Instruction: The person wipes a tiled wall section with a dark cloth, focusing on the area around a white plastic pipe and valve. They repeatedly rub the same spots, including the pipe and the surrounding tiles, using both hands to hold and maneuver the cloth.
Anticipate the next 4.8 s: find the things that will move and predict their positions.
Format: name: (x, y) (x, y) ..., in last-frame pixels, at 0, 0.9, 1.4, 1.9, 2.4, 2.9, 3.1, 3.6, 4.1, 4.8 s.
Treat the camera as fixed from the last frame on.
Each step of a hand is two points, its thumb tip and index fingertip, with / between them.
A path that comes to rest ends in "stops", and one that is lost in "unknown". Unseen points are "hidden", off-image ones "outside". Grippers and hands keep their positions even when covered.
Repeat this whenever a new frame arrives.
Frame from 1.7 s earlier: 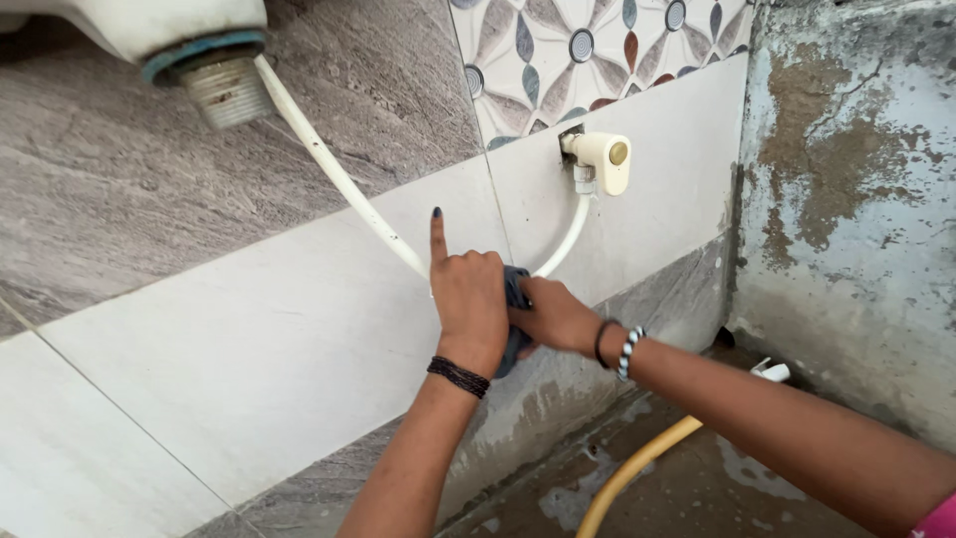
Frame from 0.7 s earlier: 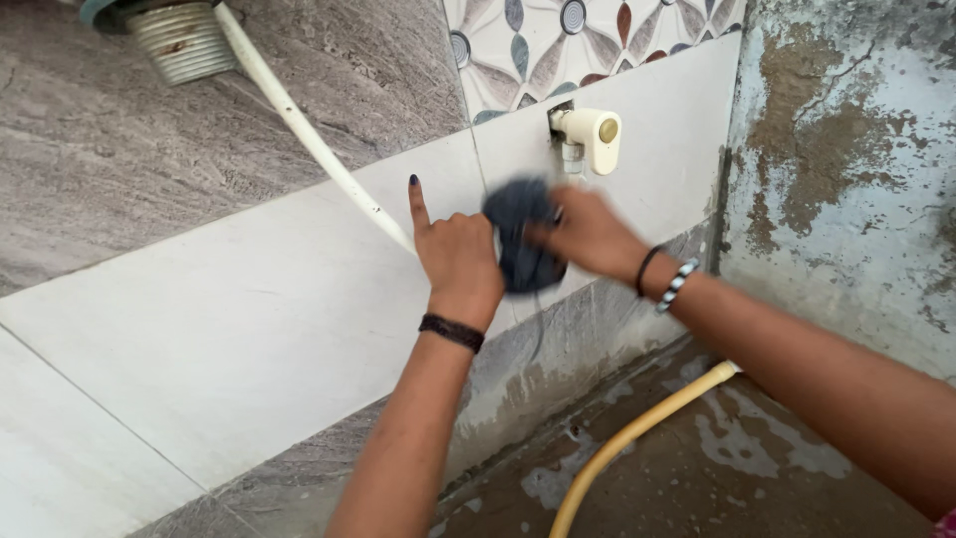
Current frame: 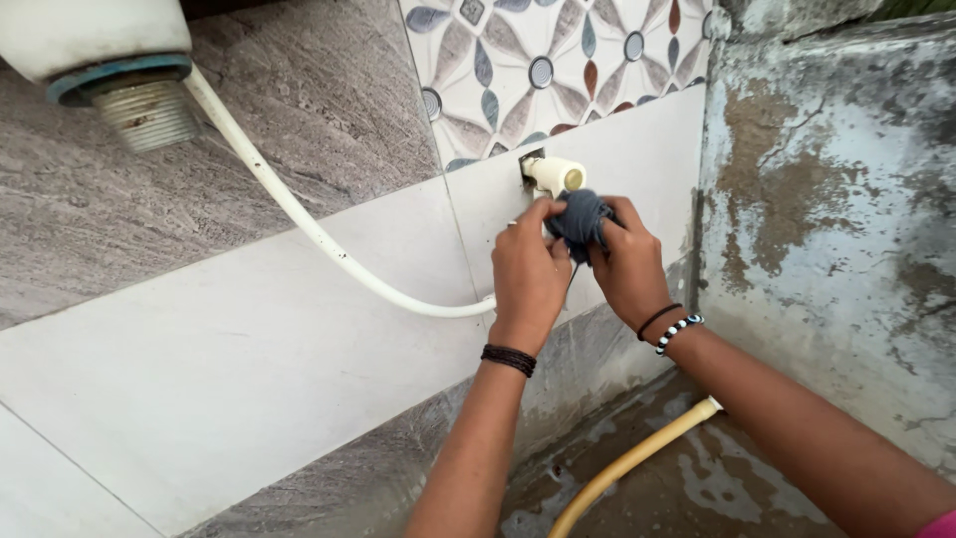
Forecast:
dark grey cloth: (580, 220) (545, 246) (555, 157) (555, 155) (567, 239) (601, 162) (592, 195) (630, 202) (596, 175) (580, 248)
left hand: (557, 238)/(558, 205) (530, 273)/(528, 265) (540, 195)/(528, 171) (536, 225)/(529, 176) (537, 231)/(529, 187) (535, 229)/(527, 191) (527, 236)/(518, 200) (524, 240)/(519, 204) (524, 245)/(523, 209) (543, 237)/(559, 178)
right hand: (593, 239)/(590, 220) (566, 278)/(558, 264) (556, 179)/(566, 160) (548, 150)/(567, 162) (593, 208)/(563, 215) (594, 189)/(600, 172) (609, 230)/(595, 211) (639, 234)/(645, 217) (601, 213)/(594, 212) (598, 203)/(573, 208)

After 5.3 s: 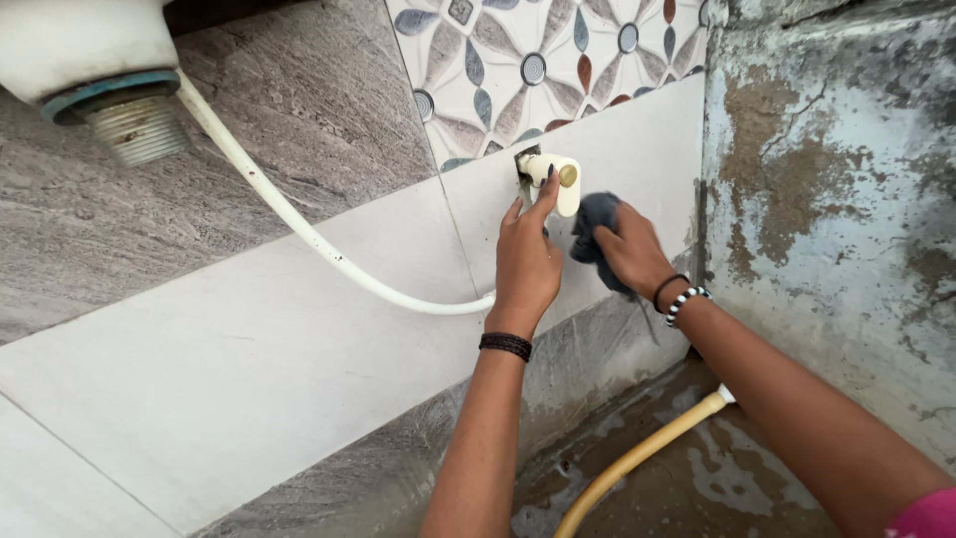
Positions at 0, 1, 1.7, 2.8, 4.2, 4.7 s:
dark grey cloth: (599, 235) (614, 249) (554, 140) (614, 210) (659, 133) (653, 107)
left hand: (537, 241)/(554, 177) (556, 242)/(563, 167) (559, 258)/(559, 221) (609, 241)/(601, 219) (618, 51)/(613, 73) (617, 66)/(618, 37)
right hand: (598, 226)/(595, 208) (611, 238)/(618, 235) (559, 198)/(550, 185) (605, 204)/(634, 198) (687, 78)/(682, 113) (657, 128)/(662, 108)

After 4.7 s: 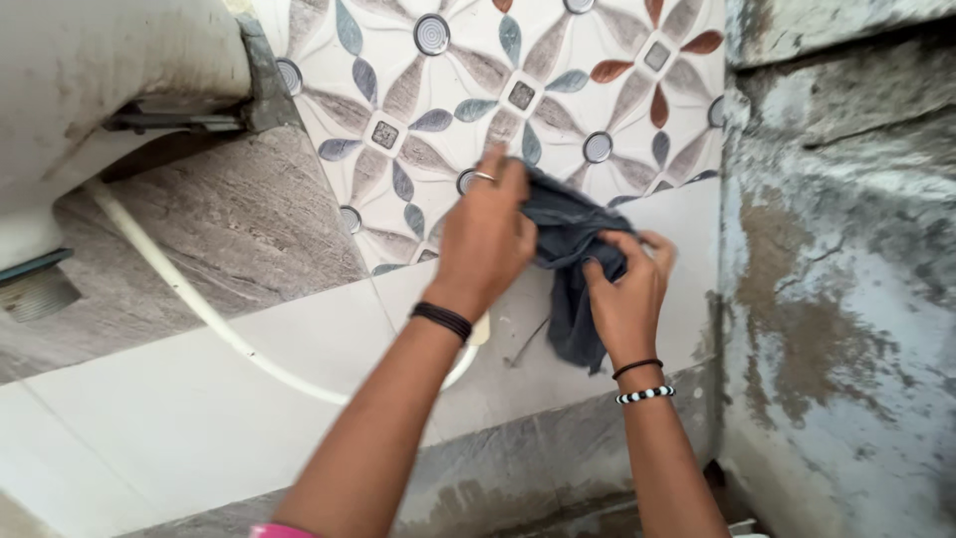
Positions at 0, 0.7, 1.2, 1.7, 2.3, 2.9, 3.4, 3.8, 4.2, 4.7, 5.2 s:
dark grey cloth: (571, 251) (602, 200) (613, 331) (609, 216) (639, 356) (581, 290) (596, 340) (568, 245) (606, 340) (571, 249) (612, 353)
left hand: (512, 216)/(511, 187) (577, 237)/(573, 190) (590, 363)/(591, 322) (583, 245)/(588, 210) (614, 385)/(624, 350) (563, 335)/(558, 303) (575, 384)/(574, 345) (562, 282)/(546, 250) (583, 385)/(584, 340) (568, 282)/(549, 249) (586, 390)/(591, 348)
right hand: (592, 265)/(604, 240) (621, 247)/(609, 225) (646, 377)/(621, 338) (627, 248)/(620, 211) (640, 381)/(647, 352) (584, 328)/(584, 320) (599, 376)/(601, 366) (569, 278)/(563, 249) (614, 378)/(615, 360) (574, 285)/(572, 260) (619, 392)/(623, 379)

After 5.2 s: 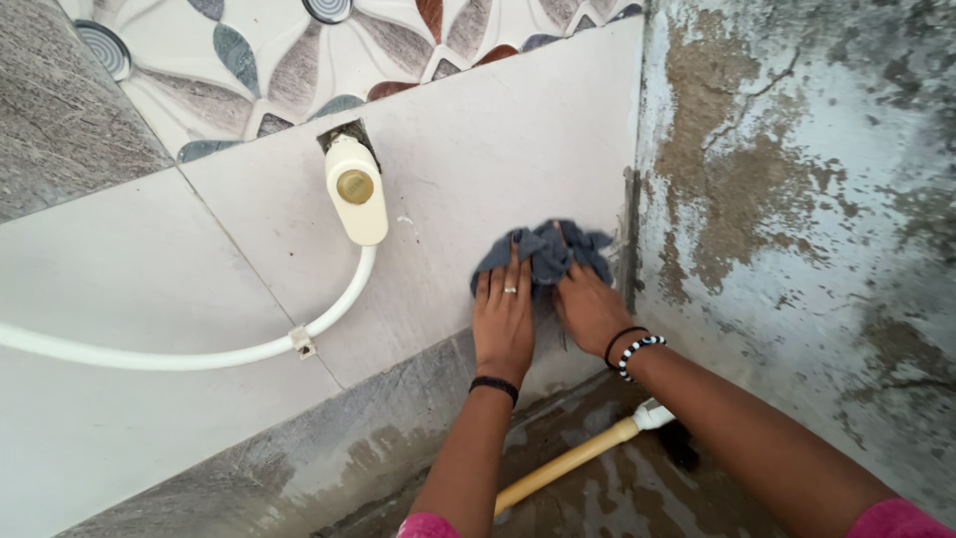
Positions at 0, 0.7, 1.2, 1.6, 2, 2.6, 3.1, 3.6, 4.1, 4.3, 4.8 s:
dark grey cloth: (544, 254) (523, 175) (542, 234) (504, 160) (522, 275) (496, 220) (491, 198) (504, 291) (452, 243) (458, 277) (457, 240)
left hand: (519, 301)/(521, 252) (510, 219)/(494, 184) (520, 274)/(519, 226) (491, 205)/(476, 163) (497, 321)/(498, 274) (487, 257)/(468, 221) (480, 236)/(461, 196) (469, 333)/(479, 293) (441, 292)/(424, 256) (436, 325)/(428, 289) (438, 288)/(428, 245)
right hand: (556, 295)/(557, 281) (521, 222)/(527, 224) (538, 271)/(550, 284) (503, 208)/(509, 203) (526, 317)/(533, 306) (495, 265)/(495, 244) (494, 246)/(502, 247) (505, 327)/(521, 325) (454, 289)/(464, 279) (463, 318)/(482, 319) (462, 286)/(475, 276)

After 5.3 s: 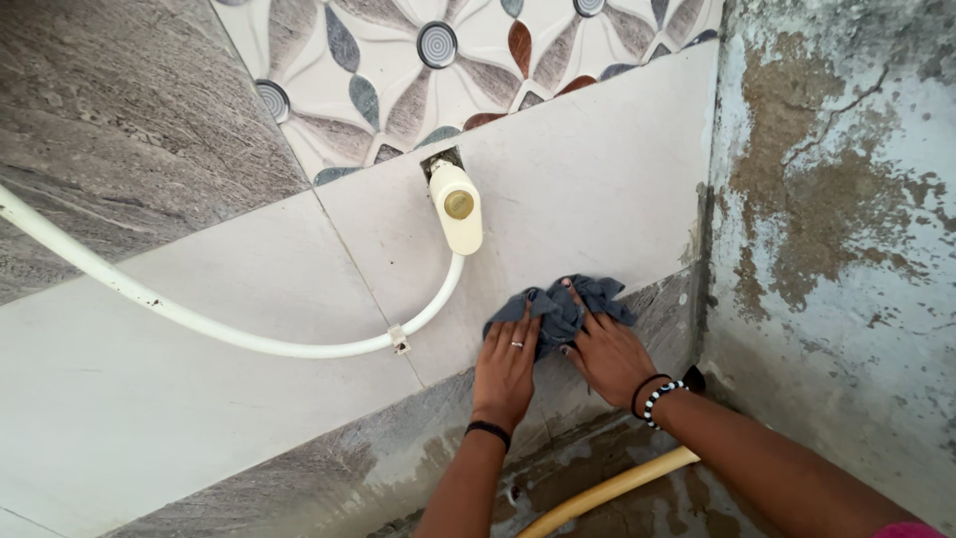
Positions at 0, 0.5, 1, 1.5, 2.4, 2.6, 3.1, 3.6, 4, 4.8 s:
dark grey cloth: (557, 311) (528, 228) (525, 268) (504, 289) (562, 294) (563, 252) (616, 215) (600, 208) (578, 224) (562, 212)
left hand: (525, 353)/(533, 311) (520, 279)/(497, 243) (502, 314)/(493, 275) (504, 334)/(482, 304) (540, 333)/(538, 293) (541, 293)/(535, 251) (591, 254)/(591, 214) (575, 245)/(572, 196) (555, 272)/(550, 235) (553, 256)/(537, 223)
right hand: (565, 348)/(584, 342) (527, 270)/(514, 227) (525, 311)/(536, 302) (521, 326)/(508, 293) (560, 332)/(569, 329) (562, 294)/(577, 300) (600, 242)/(617, 232) (588, 230)/(594, 228) (570, 268)/(586, 272) (555, 259)/(565, 256)

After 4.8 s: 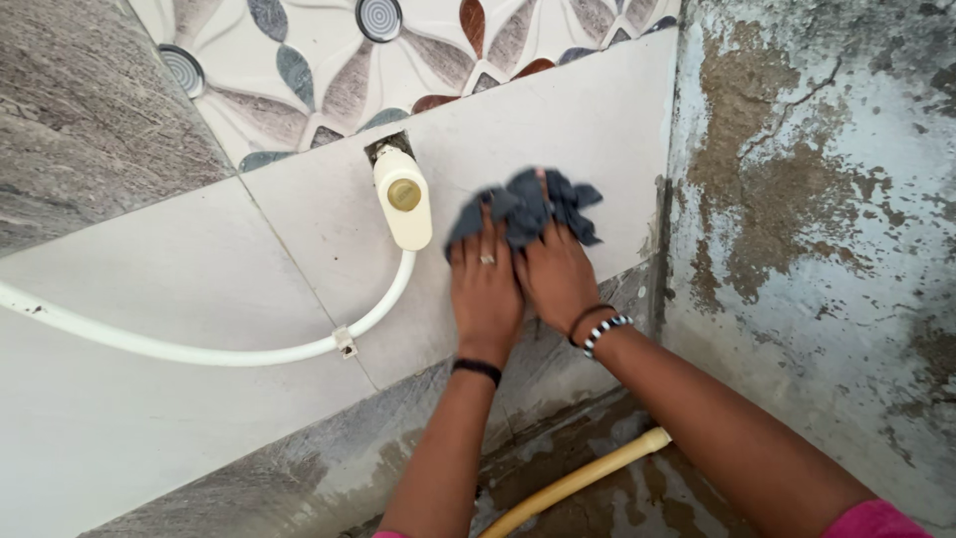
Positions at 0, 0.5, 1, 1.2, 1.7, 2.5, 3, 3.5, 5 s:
dark grey cloth: (524, 209) (528, 199) (544, 259) (550, 274) (520, 216) (544, 314) (595, 296) (547, 272) (522, 251)
left hand: (515, 255)/(499, 221) (516, 242)/(501, 199) (521, 307)/(520, 267) (521, 319)/(528, 275) (506, 260)/(493, 224) (513, 328)/(514, 293) (570, 321)/(549, 291) (488, 278)/(483, 248) (325, 354)/(312, 349)
right hand: (517, 258)/(528, 254) (521, 243)/(535, 243) (538, 304)/(556, 301) (546, 310)/(569, 305) (510, 261)/(525, 256) (565, 310)/(564, 282) (612, 279)/(597, 265) (568, 242)/(555, 210) (526, 270)/(518, 253)

